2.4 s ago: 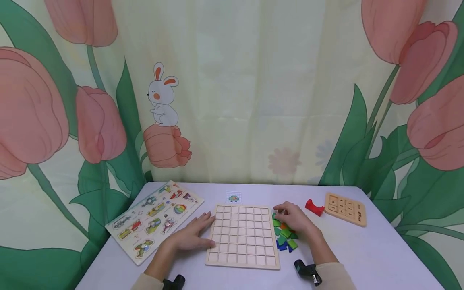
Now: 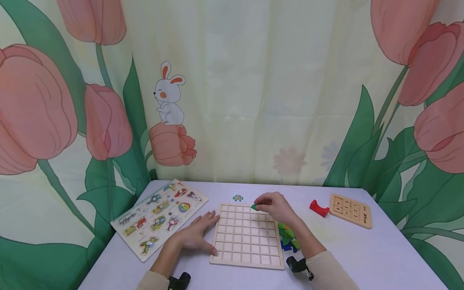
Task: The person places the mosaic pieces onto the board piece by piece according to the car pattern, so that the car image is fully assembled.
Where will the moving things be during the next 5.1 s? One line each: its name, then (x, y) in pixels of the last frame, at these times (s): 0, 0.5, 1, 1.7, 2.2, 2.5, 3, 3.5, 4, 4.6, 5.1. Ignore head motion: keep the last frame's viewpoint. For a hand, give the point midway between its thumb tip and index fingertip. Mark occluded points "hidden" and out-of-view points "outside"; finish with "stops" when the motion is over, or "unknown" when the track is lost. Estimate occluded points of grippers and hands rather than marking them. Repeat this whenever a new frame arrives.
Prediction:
dark green rounded mosaic piece: (254, 207) (240, 214) (239, 219) stops
right hand: (257, 207) (243, 214) (241, 219) (240, 224) (240, 224) (241, 220) (261, 211) (281, 210) (291, 221) (292, 233) (291, 236)

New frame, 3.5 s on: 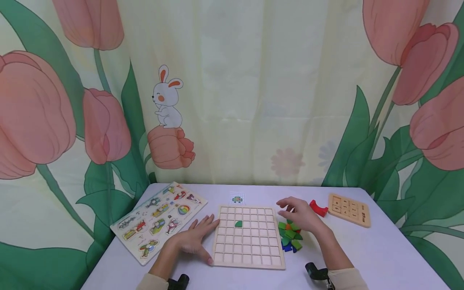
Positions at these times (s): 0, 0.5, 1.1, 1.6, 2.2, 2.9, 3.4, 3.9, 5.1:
light green square mosaic piece: (289, 234) (289, 234) (289, 234) (290, 233) (289, 233) (287, 224) (271, 215) (258, 212) (246, 223)
right hand: (280, 210) (290, 222) (291, 234) (290, 236) (290, 236) (284, 222) (272, 215) (260, 212) (247, 222)

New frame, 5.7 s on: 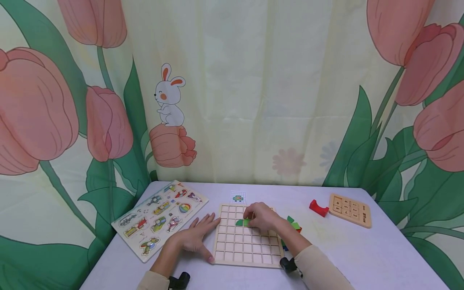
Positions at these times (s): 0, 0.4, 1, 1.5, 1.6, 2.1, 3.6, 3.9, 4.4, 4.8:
right hand: (248, 225) (248, 225) (262, 212) (277, 215) (280, 216) (290, 212) (290, 219) stops

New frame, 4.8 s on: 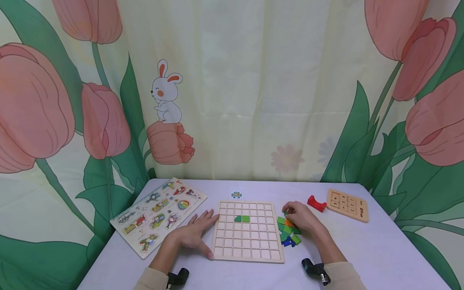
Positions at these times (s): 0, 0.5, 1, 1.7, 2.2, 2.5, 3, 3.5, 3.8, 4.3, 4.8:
dark green rounded mosaic piece: (289, 212) (288, 212) (284, 207) (270, 207) (263, 208) (257, 209) (253, 215) (253, 219) stops
right hand: (286, 215) (287, 215) (284, 208) (270, 208) (262, 208) (256, 210) (253, 214) (253, 218) stops

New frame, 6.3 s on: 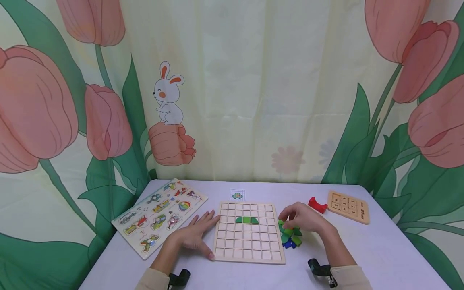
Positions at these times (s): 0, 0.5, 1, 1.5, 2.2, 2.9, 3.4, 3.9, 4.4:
dark green rounded mosaic piece: (285, 238) (285, 238) (284, 238) (284, 237) (283, 236) (274, 219) (265, 217) (254, 217) (242, 217)
right hand: (283, 224) (284, 239) (284, 240) (284, 239) (283, 238) (275, 221) (265, 219) (254, 220) (244, 220)

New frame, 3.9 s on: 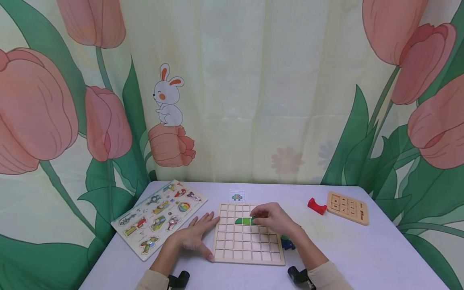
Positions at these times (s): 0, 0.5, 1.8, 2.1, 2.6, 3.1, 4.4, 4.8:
dark green rounded mosaic piece: (254, 217) (241, 218) (229, 228) stops
right hand: (253, 221) (244, 221) (232, 228) (232, 229) (231, 230) (232, 227) (271, 209) (281, 215)

